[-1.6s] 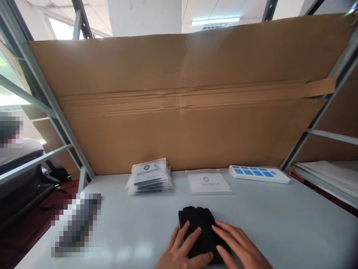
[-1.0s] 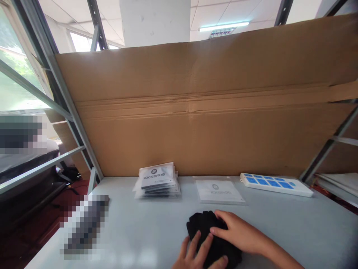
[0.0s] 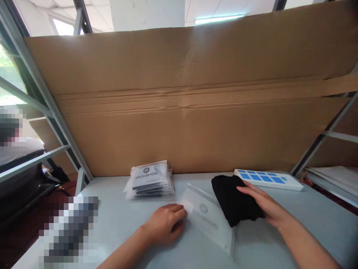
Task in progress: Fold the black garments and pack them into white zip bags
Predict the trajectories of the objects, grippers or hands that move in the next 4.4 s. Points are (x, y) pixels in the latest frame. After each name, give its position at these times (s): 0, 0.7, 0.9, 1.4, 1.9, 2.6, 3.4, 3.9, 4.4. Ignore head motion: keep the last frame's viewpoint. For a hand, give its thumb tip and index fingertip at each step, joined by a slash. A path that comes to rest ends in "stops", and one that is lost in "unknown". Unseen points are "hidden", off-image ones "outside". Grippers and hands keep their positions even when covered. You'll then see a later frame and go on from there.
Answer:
black garment: (235, 199) (218, 210) (213, 205) (208, 210) (206, 218) (210, 238) (200, 219) hidden hidden
white Rockbros zip bag: (207, 216) (175, 231) (178, 240) (181, 236) (183, 232) (184, 250) (189, 248) (190, 244) (187, 233)
left hand: (180, 226)/(186, 224) (203, 242)/(192, 251) (188, 230)/(190, 239) (190, 214)/(188, 228) (197, 222)/(193, 233) (190, 210)/(180, 222) (187, 202)/(189, 216) (182, 196)/(178, 210) (171, 188)/(170, 197)
right hand: (235, 186)/(230, 178) (218, 195)/(214, 189) (214, 194)/(210, 190) (205, 202)/(208, 192) (199, 213)/(195, 201) (203, 245)/(187, 227) (194, 225)/(190, 218) (207, 210)/(197, 215) (210, 210)/(209, 211)

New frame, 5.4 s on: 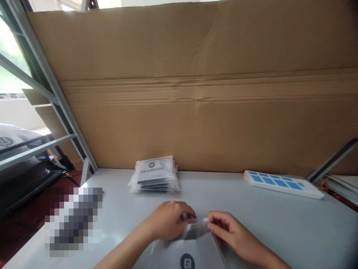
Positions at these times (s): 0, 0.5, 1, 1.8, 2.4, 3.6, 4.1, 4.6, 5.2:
white Rockbros zip bag: (187, 251) (180, 252) (187, 253) (211, 231) (207, 206) (217, 181) stops
left hand: (190, 224)/(197, 222) (195, 217)/(197, 222) (198, 228)/(196, 234) (177, 207)/(176, 213) (176, 201)/(180, 197) (176, 204)/(179, 206) (175, 204)/(179, 207) (155, 186)/(166, 175) (160, 181)/(169, 170)
right hand: (203, 224)/(211, 231) (202, 230)/(204, 235) (201, 224)/(210, 234) (222, 199)/(224, 204) (218, 220)/(204, 208) (215, 193)/(207, 182) (211, 197)/(205, 184) (210, 197)/(209, 179) (208, 194)/(206, 182)

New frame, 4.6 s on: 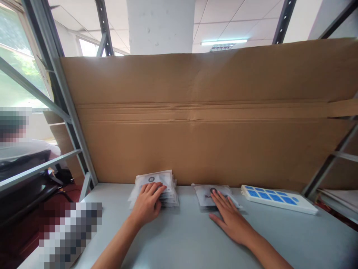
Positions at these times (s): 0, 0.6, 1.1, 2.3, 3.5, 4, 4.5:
white Rockbros zip bag: (154, 183) (160, 188) (199, 233) (208, 259) (195, 245) (193, 247) (192, 249)
left hand: (156, 201)/(167, 189) (161, 196)/(169, 184) (204, 255)/(206, 252) (190, 235)/(185, 239) (180, 207)/(178, 216) (185, 216)/(185, 225) (188, 222)/(190, 229)
right hand: (209, 213)/(208, 195) (208, 210)/(205, 197) (212, 230)/(206, 223) (209, 244)/(213, 247) (206, 239)/(197, 231) (204, 259)/(197, 264) outside/(193, 266)

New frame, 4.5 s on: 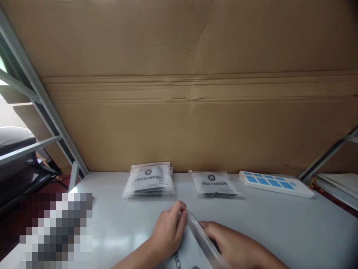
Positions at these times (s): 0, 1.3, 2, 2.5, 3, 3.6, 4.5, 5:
white Rockbros zip bag: (189, 248) (117, 239) stops
black garment: hidden (217, 241) (219, 251) (219, 237) (217, 237) (216, 243) (204, 233) (209, 242)
left hand: (184, 212)/(185, 219) (98, 206)/(97, 213) (164, 223)/(167, 222) (203, 247)/(210, 218) (199, 241)/(200, 239) (187, 248)/(209, 244) (168, 236)/(179, 228) unknown
right hand: outside/(189, 260) (217, 236)/(213, 221) (226, 240)/(230, 235) (239, 234)/(232, 229) (247, 228)/(240, 225) (227, 243)/(219, 232) (244, 244)/(239, 237) unknown

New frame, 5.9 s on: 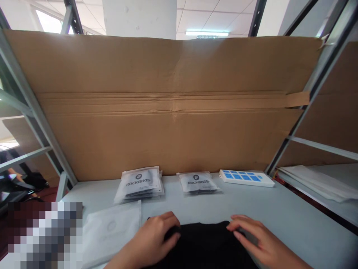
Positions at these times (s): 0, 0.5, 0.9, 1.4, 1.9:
black garment: (200, 247) (191, 235) stops
left hand: (174, 236)/(179, 235) (168, 208)/(170, 205) stops
right hand: (232, 231)/(228, 234) (209, 198)/(210, 201) stops

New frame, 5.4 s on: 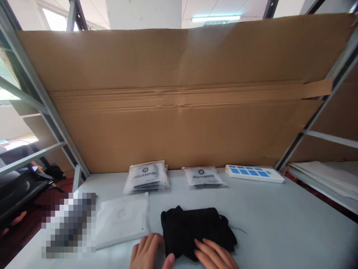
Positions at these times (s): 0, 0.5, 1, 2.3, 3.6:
white Rockbros zip bag: (122, 220) (122, 220) (122, 220) (142, 236) (177, 246)
black garment: hidden (200, 225) (198, 228) (210, 226) (192, 217)

